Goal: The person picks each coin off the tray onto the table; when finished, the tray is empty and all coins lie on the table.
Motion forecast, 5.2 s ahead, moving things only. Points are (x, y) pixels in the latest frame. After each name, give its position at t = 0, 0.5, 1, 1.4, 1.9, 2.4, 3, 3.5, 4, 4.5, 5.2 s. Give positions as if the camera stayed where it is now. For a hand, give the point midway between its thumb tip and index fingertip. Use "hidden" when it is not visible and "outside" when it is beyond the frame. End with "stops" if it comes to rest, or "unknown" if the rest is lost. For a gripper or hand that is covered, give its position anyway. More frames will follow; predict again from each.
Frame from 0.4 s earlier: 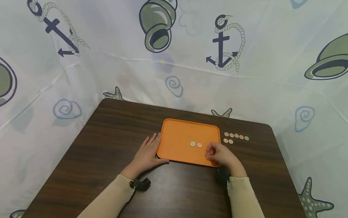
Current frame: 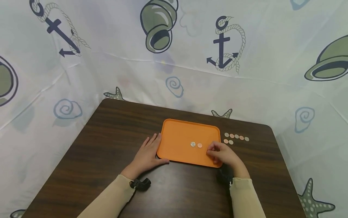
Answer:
copper coin: hidden (230, 142) (239, 143) stops
silver coin: (193, 144) (193, 144) (193, 144) (193, 144) (193, 144) (193, 144) (193, 144) (193, 144) (194, 140) (195, 137) (242, 137)
right hand: (203, 152) (224, 142) (232, 142) (231, 142) (232, 141) (236, 140) (209, 140) (187, 143) (188, 142) (192, 137) (236, 139)

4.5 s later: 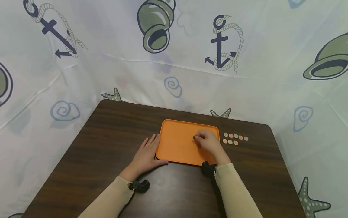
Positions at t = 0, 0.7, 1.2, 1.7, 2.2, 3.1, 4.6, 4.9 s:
silver coin: (194, 137) (241, 137) (241, 143) stops
copper coin: (199, 146) (199, 146) (199, 146) (199, 146) (199, 146) (199, 145) (207, 145) (230, 141)
right hand: (191, 138) (235, 138) (237, 144) (238, 144) (238, 144) (193, 144) (202, 143) (225, 141)

